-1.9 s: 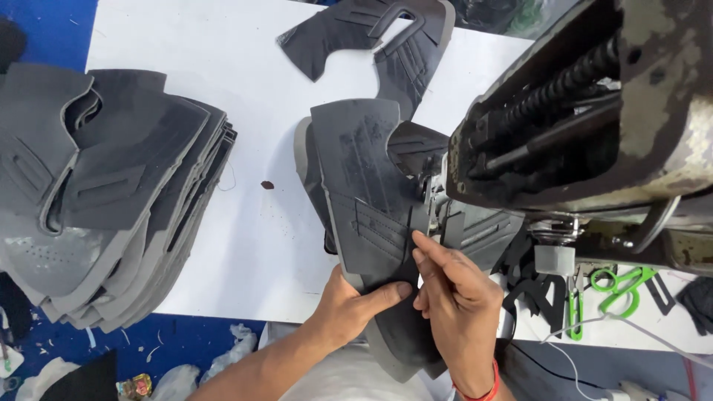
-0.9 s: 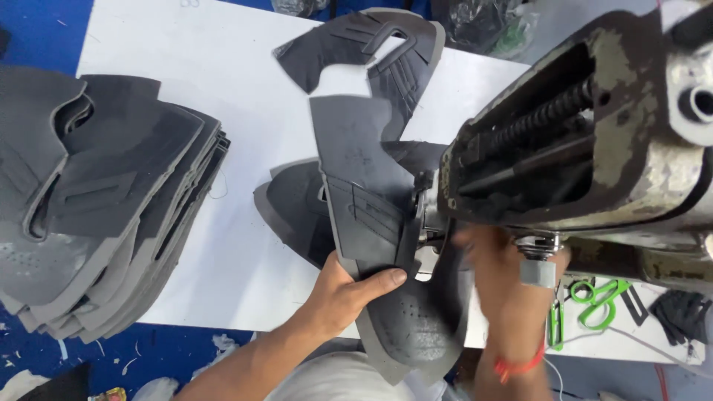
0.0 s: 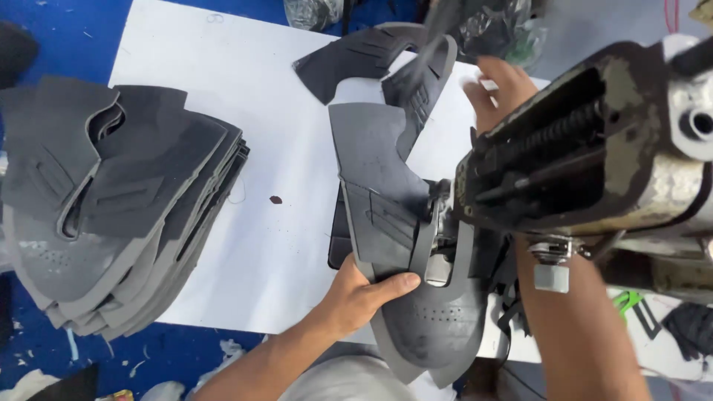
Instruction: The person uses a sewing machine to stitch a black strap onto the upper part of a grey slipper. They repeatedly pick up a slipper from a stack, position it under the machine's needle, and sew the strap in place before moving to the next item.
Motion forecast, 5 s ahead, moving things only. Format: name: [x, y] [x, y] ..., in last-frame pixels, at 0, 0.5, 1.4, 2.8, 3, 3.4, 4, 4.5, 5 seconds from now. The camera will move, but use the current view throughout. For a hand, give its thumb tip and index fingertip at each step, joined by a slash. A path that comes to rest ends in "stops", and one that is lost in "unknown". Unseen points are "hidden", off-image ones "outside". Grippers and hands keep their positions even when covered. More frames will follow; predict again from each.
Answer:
grey slipper upper: [401, 245] [400, 243] [417, 219] [426, 225] [431, 224] [423, 222] [439, 243] [426, 247] [410, 243]
black U-shaped strap: [421, 262] [425, 255] [439, 218] [448, 224] [447, 232] [440, 229] [448, 233] [442, 241] [429, 242]
left hand: [413, 281]/[417, 262] [417, 279]/[419, 257] [434, 238]/[434, 219] [450, 201]/[470, 180] [424, 150]/[439, 144] [431, 262]/[430, 252] [434, 225]/[434, 200] [434, 220]/[436, 204] [421, 260]/[421, 219]
right hand: [462, 108]/[491, 78] [456, 267]/[428, 232] [452, 259]/[463, 237] [450, 252]/[484, 220] [452, 255]/[480, 220] [461, 257]/[460, 235] [460, 254]/[462, 228] [446, 267]/[457, 236] [433, 272]/[445, 242]

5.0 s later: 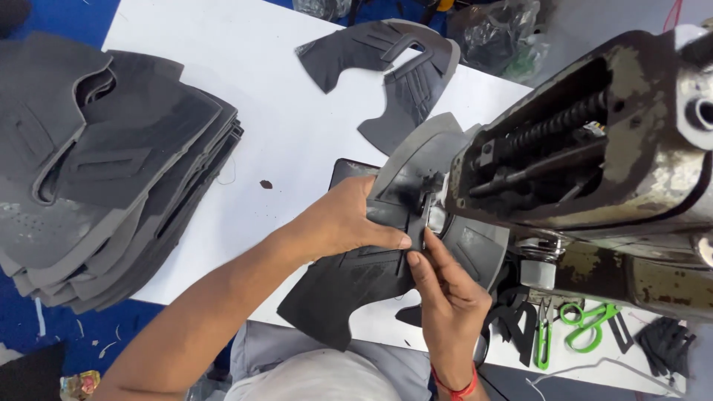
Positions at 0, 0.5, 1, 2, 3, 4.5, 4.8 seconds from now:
grey slipper upper: [396, 228] [405, 224] [417, 207] [394, 211] [401, 267] [393, 207] [378, 203]
black U-shaped strap: [414, 228] [417, 225] [430, 175] [413, 198] [407, 268] [400, 186] [396, 188]
left hand: [406, 244]/[409, 205] [407, 224]/[417, 182] [421, 192]/[418, 150] [406, 188]/[434, 167] [423, 241]/[414, 209] [415, 228]/[399, 225] [421, 232]/[407, 222]
right hand: [416, 258]/[431, 231] [417, 253]/[432, 229] [428, 240]/[435, 222] [429, 269]/[447, 234] [387, 321]/[440, 261] [452, 221]/[461, 222] [468, 217]/[458, 200]

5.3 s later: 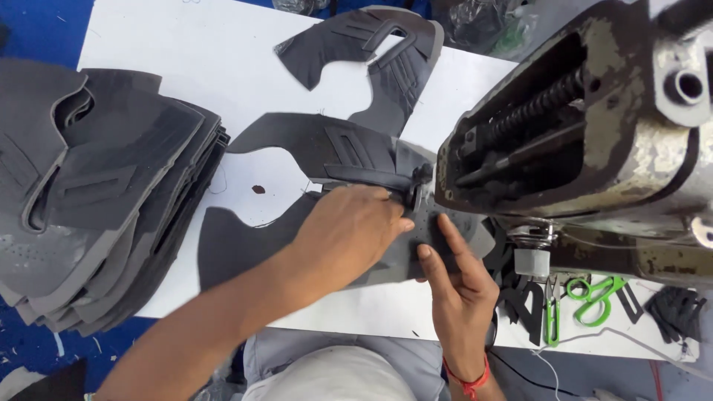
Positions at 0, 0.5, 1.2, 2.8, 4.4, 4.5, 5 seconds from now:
grey slipper upper: [351, 195] [362, 216] [386, 209] [391, 162] [389, 183] stops
black U-shaped strap: [379, 178] [404, 186] [382, 181] [404, 119] [392, 158] stops
black U-shaped strap: hidden hidden hidden hidden hidden [531, 230] [414, 309]
left hand: [410, 225]/[387, 226] [405, 213]/[379, 213] [397, 244]/[395, 215] [403, 189]/[406, 141] outside outside [409, 299]/[413, 272]
right hand: [422, 253]/[443, 220] [433, 222]/[445, 199] [449, 258]/[447, 224] [446, 216]/[463, 202] [522, 230]/[523, 213] [536, 240]/[537, 228] [430, 331]/[429, 319]

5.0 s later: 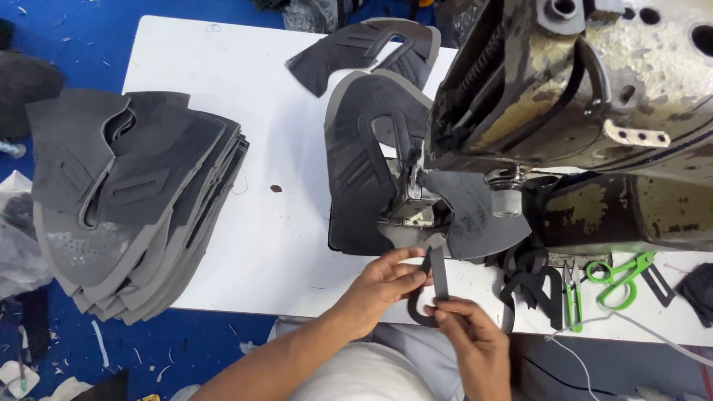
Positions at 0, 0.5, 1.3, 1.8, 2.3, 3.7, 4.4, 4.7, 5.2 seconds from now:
grey slipper upper: [111, 178] [111, 178] [8, 143] [294, 317] [403, 236] [388, 226] stops
black U-shaped strap: [429, 292] [403, 330] [366, 322] hidden hidden [408, 249] [415, 265] [413, 264] [406, 238]
left hand: [421, 278]/[426, 257] [157, 190]/[157, 172] [75, 173]/[22, 166] [254, 331]/[258, 297] [374, 210]/[382, 193] [394, 274]/[397, 255] [394, 270]/[395, 254] [393, 264]/[396, 251] [397, 266]/[399, 250]
right hand: [446, 315]/[446, 304] [398, 366]/[385, 352] [354, 362]/[352, 337] unknown

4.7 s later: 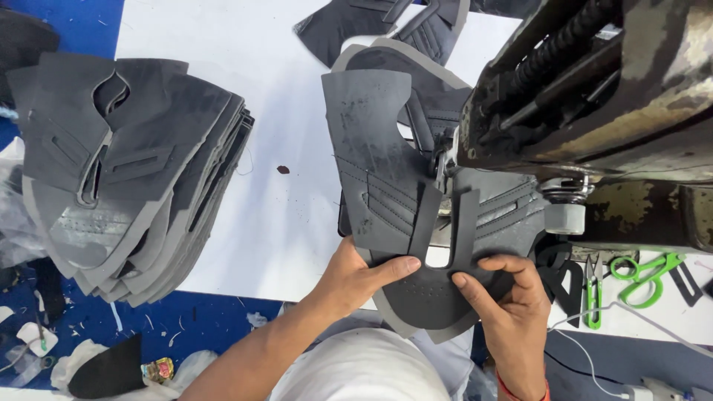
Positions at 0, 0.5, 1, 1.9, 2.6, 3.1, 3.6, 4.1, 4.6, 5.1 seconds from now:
grey slipper upper: [429, 95] [429, 95] [429, 95] [429, 95] [341, 167] outside hidden hidden hidden hidden
grey slipper upper: [412, 223] [409, 223] [398, 207] [406, 196] [417, 202] [417, 198] [402, 188] [406, 181] [414, 162] [413, 158]
black U-shaped strap: [435, 262] [429, 235] [427, 218] [433, 201] [435, 198] [434, 197] [429, 192] [432, 184] [436, 162] [437, 161]
left hand: [413, 264]/[415, 247] [417, 265]/[419, 246] [414, 259]/[417, 246] [426, 238]/[430, 223] [431, 224]/[435, 211] [431, 221]/[432, 200] [423, 223]/[426, 210] [428, 219]/[431, 203] [435, 185]/[437, 168] [427, 190]/[400, 144]
right hand: [461, 280]/[482, 267] [432, 260]/[447, 249] [428, 231]/[425, 208] [440, 201]/[443, 190] [425, 127]/[448, 124] [445, 2]/outside [473, 199]/[468, 178] [476, 213]/[434, 176] [462, 201]/[458, 172] [457, 204]/[463, 180]

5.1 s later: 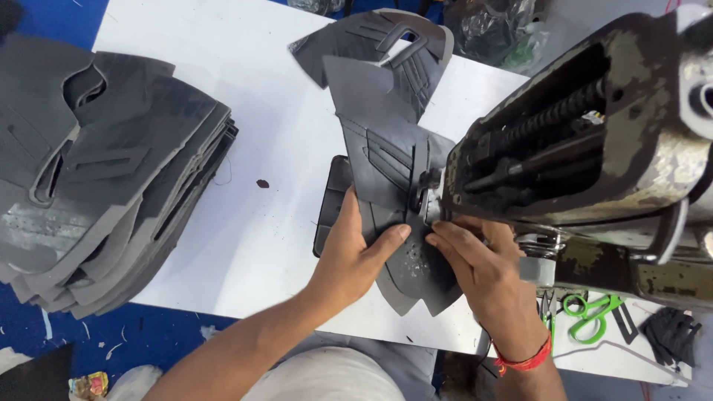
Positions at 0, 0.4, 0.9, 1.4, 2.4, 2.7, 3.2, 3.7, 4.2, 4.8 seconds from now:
grey slipper upper: [396, 195] [411, 193] [415, 206] [414, 216] [420, 221] [414, 231] [398, 231] [391, 235] [391, 228] [401, 210]
black U-shaped strap: [417, 200] [424, 204] [429, 203] [427, 211] [426, 215] [428, 219] [415, 233] [409, 241] [410, 234] [419, 188]
left hand: [406, 227]/[384, 180] [409, 212]/[398, 161] [428, 177]/[453, 161] [440, 171]/[448, 151] [412, 217]/[407, 201] [418, 199]/[414, 171] [408, 214]/[406, 189] [404, 244]/[402, 206] [404, 238]/[407, 193] [413, 201]/[413, 159]
right hand: [432, 242]/[439, 221] [437, 234]/[445, 219] [427, 228]/[442, 219] [437, 243]/[475, 196] [435, 238]/[438, 212] [432, 242]/[441, 216] [420, 247]/[430, 220] [433, 250]/[430, 226] [415, 255]/[426, 227] [423, 243]/[430, 222]

